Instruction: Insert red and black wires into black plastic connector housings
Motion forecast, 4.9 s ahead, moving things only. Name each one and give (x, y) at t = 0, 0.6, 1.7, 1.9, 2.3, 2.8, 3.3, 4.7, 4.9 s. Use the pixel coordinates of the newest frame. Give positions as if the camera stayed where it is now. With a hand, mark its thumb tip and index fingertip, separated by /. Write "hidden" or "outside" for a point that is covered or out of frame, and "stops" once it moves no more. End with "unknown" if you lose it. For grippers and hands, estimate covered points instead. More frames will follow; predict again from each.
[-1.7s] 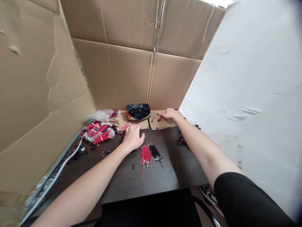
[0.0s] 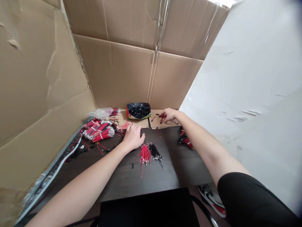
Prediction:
small bunch of red and black wires with black connectors: (163, 117) hidden (148, 132) (147, 132) (148, 131) (151, 129) (158, 122) (157, 127) (156, 127)
left hand: (144, 133)/(142, 131) (144, 133)/(142, 131) (151, 126)/(150, 127) (149, 125)/(148, 127) (147, 122)/(144, 124) (146, 121)/(143, 122) (148, 123)/(144, 124) (155, 130)/(153, 128) (156, 130)/(153, 128)
right hand: (165, 123)/(160, 118) (160, 122)/(160, 120) (147, 136)/(148, 138) (146, 136)/(148, 138) (147, 135)/(149, 136) (149, 132)/(152, 137) (155, 123)/(158, 131) (154, 127)/(157, 134) (154, 127)/(157, 134)

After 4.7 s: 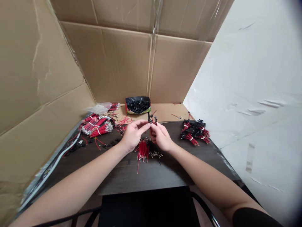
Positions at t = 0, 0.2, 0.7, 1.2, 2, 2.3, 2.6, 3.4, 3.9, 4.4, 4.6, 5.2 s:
small bunch of red and black wires with black connectors: (153, 122) (153, 123) (150, 123) (150, 123) (148, 126) (148, 125) (148, 123) (148, 126) (148, 126) (144, 122) (143, 123) (141, 120)
left hand: (151, 126)/(149, 123) (151, 126)/(150, 124) (152, 126)/(150, 126) (150, 126)/(150, 125) (148, 127)/(149, 128) (148, 127)/(149, 127) (147, 125)/(148, 126) (151, 126)/(150, 125) (152, 127)/(151, 128) (147, 122)/(148, 124) (146, 121)/(146, 122) (142, 117)/(142, 119)
right hand: (149, 123)/(153, 130) (149, 123)/(154, 130) (148, 124)/(152, 133) (148, 123)/(152, 132) (147, 124)/(149, 133) (146, 125)/(149, 133) (147, 124)/(148, 133) (147, 128)/(148, 135) (146, 130)/(147, 136) (147, 129)/(146, 135) (147, 128)/(148, 134) (148, 127)/(148, 133)

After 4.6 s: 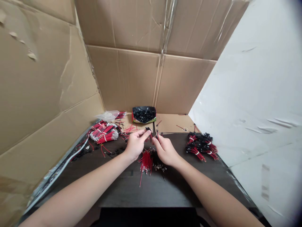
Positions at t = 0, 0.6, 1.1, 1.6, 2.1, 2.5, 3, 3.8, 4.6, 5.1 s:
small bunch of red and black wires with black connectors: (149, 132) (147, 130) (147, 130) (153, 135) (153, 135) (154, 135) (155, 134) (155, 135) (151, 135) (149, 135)
left hand: (152, 131)/(152, 132) (148, 127)/(148, 129) (148, 127)/(148, 129) (156, 135)/(155, 137) (158, 137)/(156, 138) (157, 137)/(156, 138) (159, 137)/(157, 141) (159, 139)/(157, 143) (156, 135)/(155, 136) (154, 135)/(153, 135)
right hand: (153, 138)/(153, 144) (153, 138)/(153, 144) (156, 135)/(158, 141) (157, 135)/(156, 136) (156, 135)/(156, 135) (158, 134)/(158, 135) (157, 137)/(156, 132) (158, 135)/(158, 133) (157, 140)/(155, 133) (156, 143)/(151, 131)

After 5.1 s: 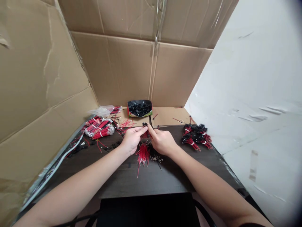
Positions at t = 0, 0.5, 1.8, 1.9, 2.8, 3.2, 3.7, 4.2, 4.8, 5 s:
left hand: (150, 128)/(149, 128) (149, 126)/(147, 127) (148, 125)/(148, 127) (148, 125)/(147, 126) (151, 127)/(151, 132) (156, 131)/(151, 139) (152, 130)/(153, 134) (154, 130)/(152, 136) (149, 126)/(150, 129) (149, 125)/(149, 130)
right hand: (152, 136)/(147, 124) (148, 136)/(146, 127) (153, 129)/(154, 133) (151, 131)/(152, 135) (151, 129)/(151, 127) (153, 128)/(152, 129) (154, 130)/(152, 128) (155, 130)/(154, 124) (153, 126)/(152, 133) (154, 125)/(150, 125)

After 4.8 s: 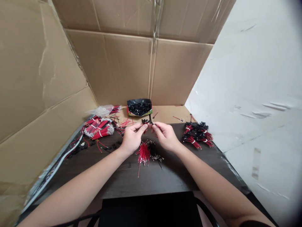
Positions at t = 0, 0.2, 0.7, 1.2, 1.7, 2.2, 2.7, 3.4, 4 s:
left hand: (148, 125)/(150, 128) (148, 125)/(149, 129) (150, 127)/(151, 130) (149, 127)/(150, 127) (149, 127)/(150, 128) (147, 125)/(148, 127) (150, 126)/(149, 129) (153, 128)/(154, 129) (152, 128)/(151, 135)
right hand: (153, 125)/(152, 132) (154, 124)/(150, 125) (152, 127)/(153, 127) (149, 128)/(150, 128) (149, 128)/(150, 128) (154, 135)/(155, 133) (160, 146)/(158, 145) (155, 128)/(154, 127) (153, 129)/(153, 124)

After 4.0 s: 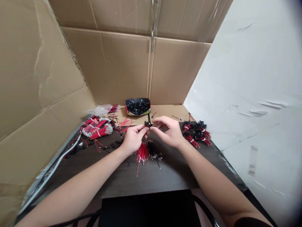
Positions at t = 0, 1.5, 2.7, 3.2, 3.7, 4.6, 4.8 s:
left hand: (151, 128)/(150, 134) (152, 131)/(151, 138) (152, 128)/(151, 135) (155, 130)/(151, 137) (153, 131)/(149, 140) (149, 126)/(148, 130) (148, 125)/(147, 127)
right hand: (152, 128)/(152, 124) (151, 130)/(152, 129) (154, 131)/(154, 126) (152, 130)/(153, 126) (152, 130)/(153, 128) (160, 132)/(162, 129) (160, 130)/(161, 130)

